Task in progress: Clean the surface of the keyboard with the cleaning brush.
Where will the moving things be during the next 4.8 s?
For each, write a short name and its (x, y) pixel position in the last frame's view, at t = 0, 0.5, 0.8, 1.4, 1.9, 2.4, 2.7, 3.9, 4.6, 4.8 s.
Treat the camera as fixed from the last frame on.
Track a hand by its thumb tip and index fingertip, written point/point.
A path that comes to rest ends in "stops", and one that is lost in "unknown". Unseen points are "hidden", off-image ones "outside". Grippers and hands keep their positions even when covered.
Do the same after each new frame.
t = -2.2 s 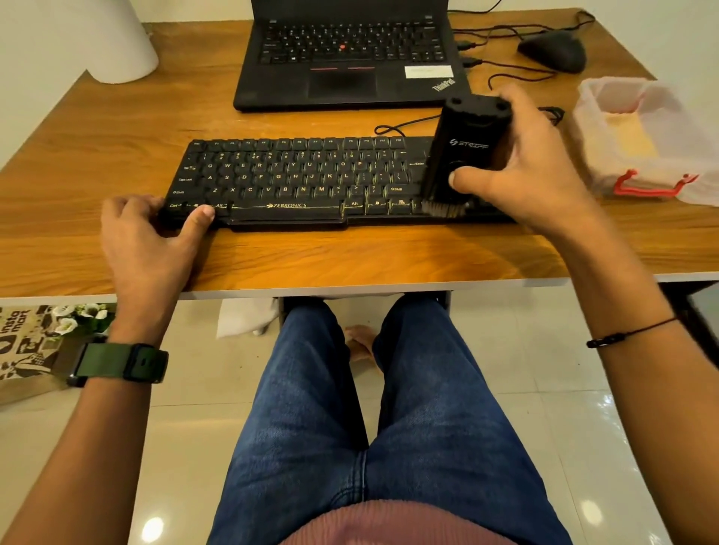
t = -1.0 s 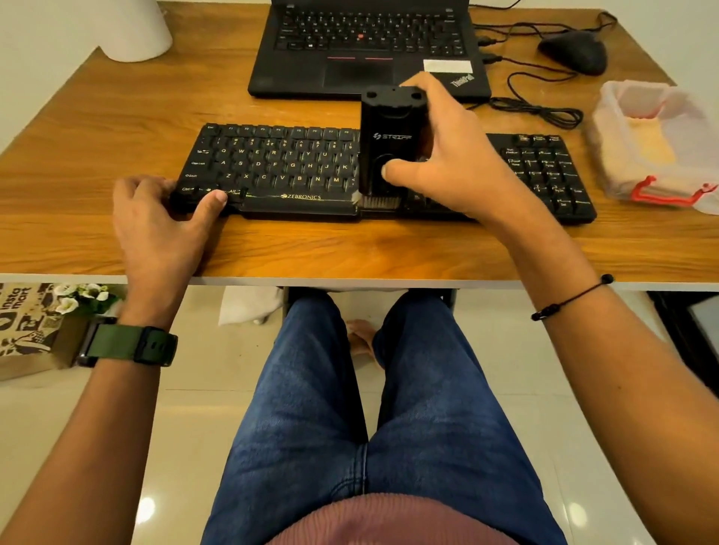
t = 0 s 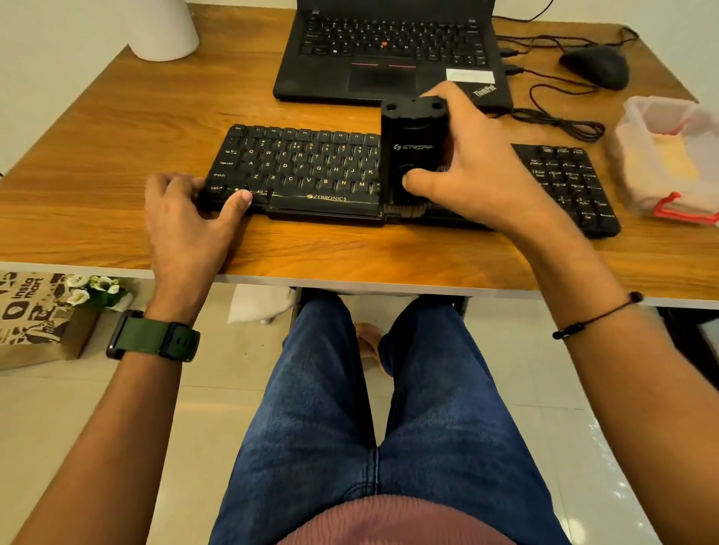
black cleaning brush: (411, 156) (282, 120) (293, 143) (335, 149) (245, 135) (237, 122) (220, 127) (215, 109) (237, 119) (249, 120)
left hand: (244, 184)/(200, 171) (235, 182)/(199, 171) (236, 182)/(196, 170) (211, 182)/(198, 175) (204, 200)/(198, 174) (214, 197)/(197, 172) stops
right hand: (398, 175)/(406, 111) (276, 141)/(285, 79) (288, 160)/(288, 97) (329, 168)/(331, 108) (244, 150)/(243, 94) (234, 143)/(230, 78) (218, 145)/(214, 86) (208, 125)/(201, 64) (232, 142)/(222, 85) (244, 138)/(235, 85)

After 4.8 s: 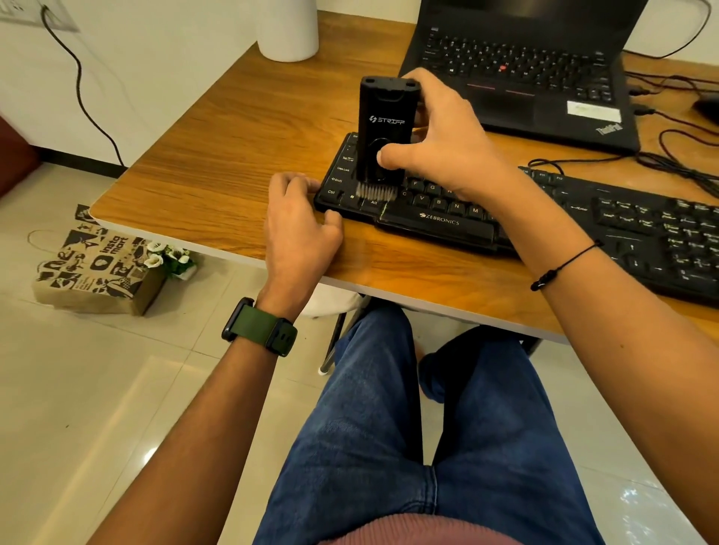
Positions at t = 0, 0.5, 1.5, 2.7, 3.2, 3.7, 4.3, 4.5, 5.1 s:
black cleaning brush: (385, 136) (452, 147) (684, 146) (652, 162) (700, 159) (706, 173) (696, 167) (712, 162) (695, 161)
left hand: (327, 200)/(313, 173) (326, 202)/(315, 175) (582, 272)/(567, 213) (574, 266)/(550, 216) (569, 264)/(537, 211) (481, 249)/(440, 190) (487, 248)/(427, 195) (475, 248)/(427, 193) (474, 247)/(429, 190)
right hand: (378, 153)/(381, 101) (442, 166)/(450, 111) (668, 162)/(707, 99) (645, 169)/(669, 114) (685, 171)/outside (691, 187)/outside (676, 180)/(718, 123) (694, 171)/outside (678, 173)/outside

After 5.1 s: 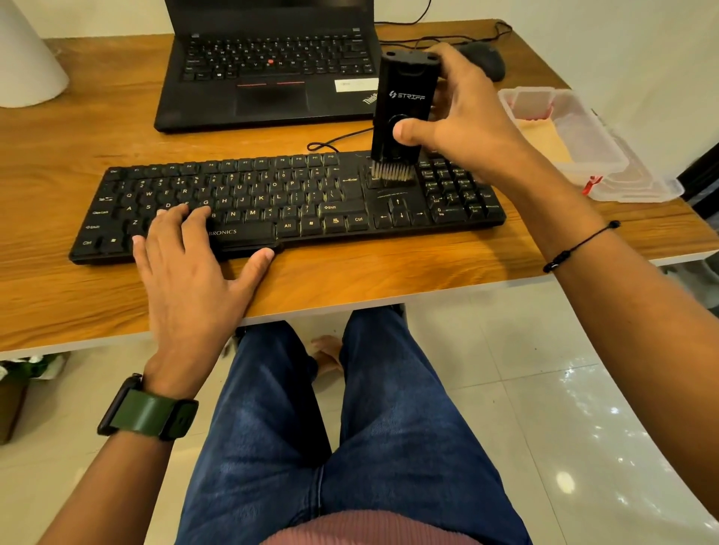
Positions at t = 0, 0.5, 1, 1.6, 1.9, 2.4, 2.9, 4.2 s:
black cleaning brush: (402, 113) (381, 119) (411, 127) (409, 118) (374, 134) (376, 145) (427, 132) (461, 135)
left hand: (264, 247)/(197, 206) (281, 248)/(220, 204) (355, 230)/(307, 178) (353, 228)/(307, 175) (349, 230)/(305, 182) (346, 234)/(304, 188) (349, 230)/(304, 183) (349, 229)/(303, 181)
right hand: (391, 128)/(403, 69) (373, 129)/(385, 69) (398, 144)/(410, 82) (404, 136)/(404, 69) (368, 157)/(368, 89) (370, 168)/(369, 106) (415, 154)/(420, 84) (444, 159)/(455, 88)

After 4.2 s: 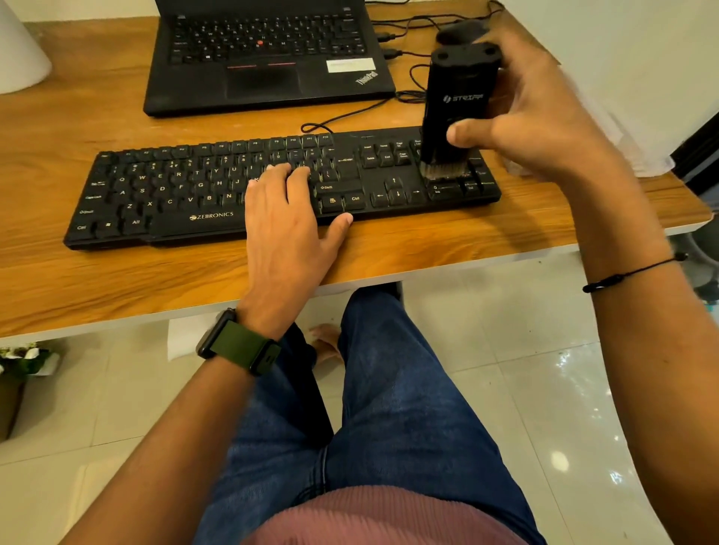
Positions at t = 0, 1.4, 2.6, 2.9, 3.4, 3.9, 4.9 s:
black cleaning brush: (456, 109) (565, 109) (529, 111) (484, 96) (457, 125) (460, 120) (461, 117)
right hand: (440, 134)/(450, 61) (545, 131)/(574, 64) (514, 131)/(536, 66) (471, 116)/(490, 49) (450, 139)/(454, 72) (456, 141)/(455, 73) (450, 139)/(464, 70)

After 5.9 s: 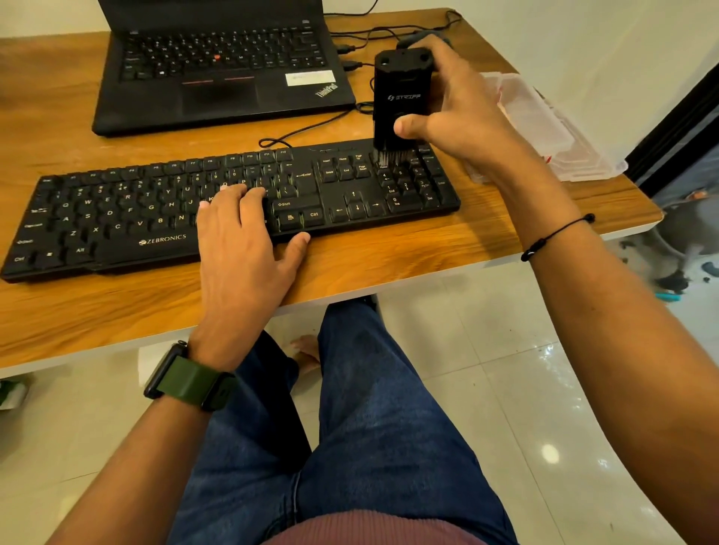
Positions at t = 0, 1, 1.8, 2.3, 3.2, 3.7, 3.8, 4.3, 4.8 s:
black cleaning brush: (401, 106) (400, 107) (417, 88) (422, 79) (421, 91) (435, 104) (439, 87) (451, 85) (444, 115)
right hand: (392, 127)/(398, 59) (390, 127)/(395, 61) (412, 107)/(418, 45) (417, 100)/(426, 40) (416, 113)/(423, 51) (433, 121)/(432, 61) (433, 109)/(439, 43) (445, 110)/(451, 47) (443, 129)/(440, 71)

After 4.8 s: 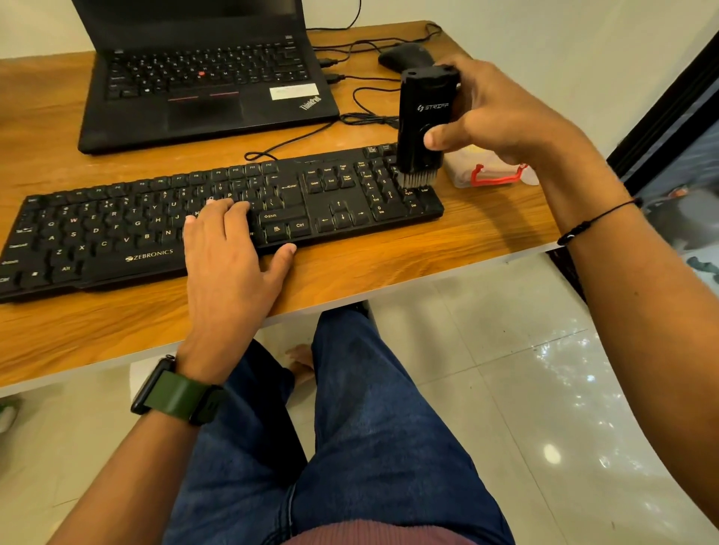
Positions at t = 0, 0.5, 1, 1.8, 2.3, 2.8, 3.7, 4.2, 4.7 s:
black cleaning brush: (425, 125) (408, 90) (413, 101) (411, 124) (429, 144) (384, 152) (280, 107) (300, 110) (311, 125)
right hand: (424, 138)/(418, 83) (400, 115)/(413, 50) (414, 123)/(413, 62) (408, 147)/(404, 88) (427, 160)/(418, 100) (383, 170)/(375, 109) (279, 129)/(275, 75) (299, 134)/(297, 78) (307, 145)/(304, 83)

